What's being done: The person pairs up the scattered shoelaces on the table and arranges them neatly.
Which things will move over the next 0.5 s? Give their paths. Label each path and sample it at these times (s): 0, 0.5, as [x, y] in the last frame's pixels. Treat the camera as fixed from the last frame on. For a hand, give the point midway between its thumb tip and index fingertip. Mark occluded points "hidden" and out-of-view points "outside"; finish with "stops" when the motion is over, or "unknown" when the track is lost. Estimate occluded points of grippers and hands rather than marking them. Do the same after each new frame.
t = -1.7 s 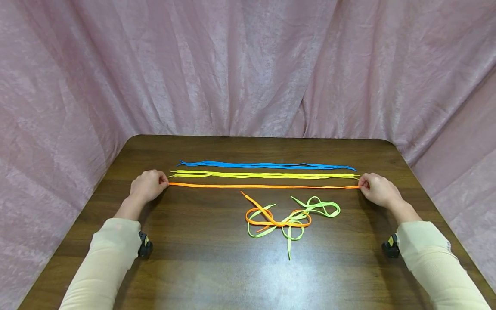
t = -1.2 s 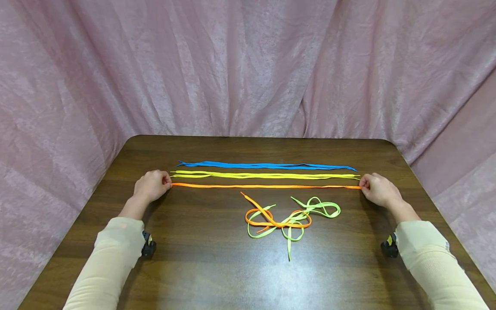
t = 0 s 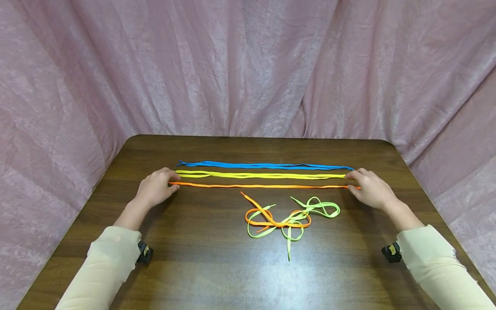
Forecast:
left hand: [178, 183] [196, 190]
right hand: [344, 183] [322, 185]

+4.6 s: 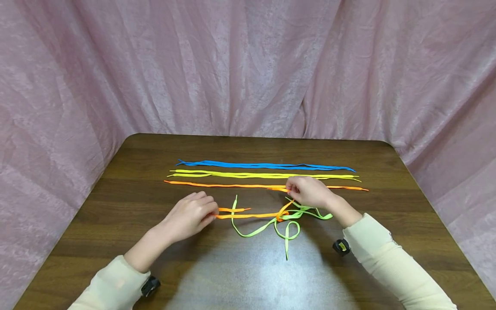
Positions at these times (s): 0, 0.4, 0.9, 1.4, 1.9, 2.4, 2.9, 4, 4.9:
orange shoelace: [267, 215] [265, 216] [262, 206] [264, 206] [262, 207] [264, 209] [264, 211] stops
left hand: [214, 215] [201, 212] [189, 210] [182, 211] [173, 208] [166, 209] stops
right hand: [286, 192] [303, 191] [320, 191] [334, 194] [345, 202] [355, 207] [356, 210] [286, 195] [254, 213]

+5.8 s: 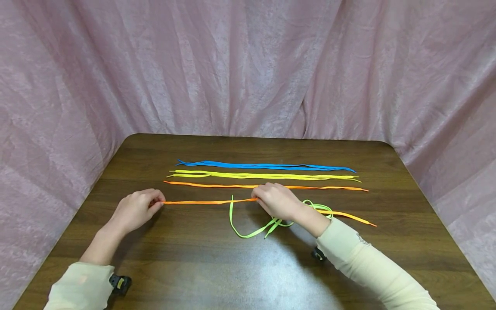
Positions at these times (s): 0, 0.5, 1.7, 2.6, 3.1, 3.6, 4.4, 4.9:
orange shoelace: [256, 200] [260, 197] [249, 192] [247, 194] [251, 196] [260, 195] [265, 189] [265, 189]
left hand: [162, 203] [159, 201] [140, 194] [135, 191] [139, 192] [151, 191] [163, 184] [165, 183]
right hand: [253, 199] [263, 197] [302, 193] [335, 197] [354, 199] [362, 197] [363, 190] [361, 189]

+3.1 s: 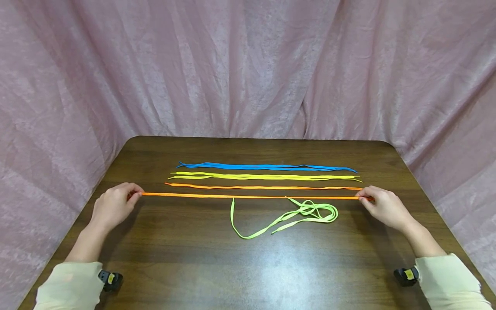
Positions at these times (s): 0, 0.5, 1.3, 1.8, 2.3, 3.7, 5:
orange shoelace: [252, 197] [261, 196] [265, 189] stops
left hand: [141, 194] [153, 192] [164, 185] [166, 184] [169, 186] [200, 192] [230, 217]
right hand: [355, 199] [363, 197] [364, 190] [362, 189] [363, 190] [339, 188] [293, 204]

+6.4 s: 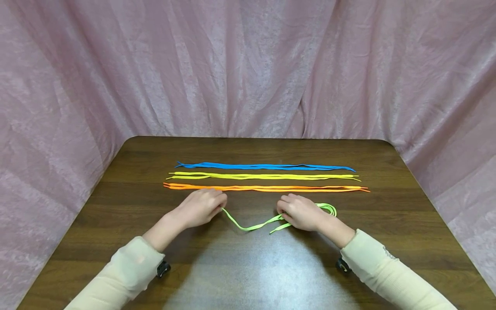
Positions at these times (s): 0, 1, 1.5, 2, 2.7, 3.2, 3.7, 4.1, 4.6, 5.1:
light green shoelace: [277, 218] [282, 207] [277, 205] [270, 205] [260, 205] [261, 201] [262, 196] [264, 195] [264, 199] [264, 203]
light green shoelace: [322, 210] [322, 210] [315, 218] [328, 220] stops
left hand: [219, 207] [203, 205] [189, 204] [177, 204] [165, 203] [164, 199] [167, 190] [169, 188] [167, 194] [165, 202]
right hand: [280, 213] [297, 207] [317, 207] [330, 207] [346, 206] [351, 201] [351, 193] [354, 193] [356, 199] [359, 202]

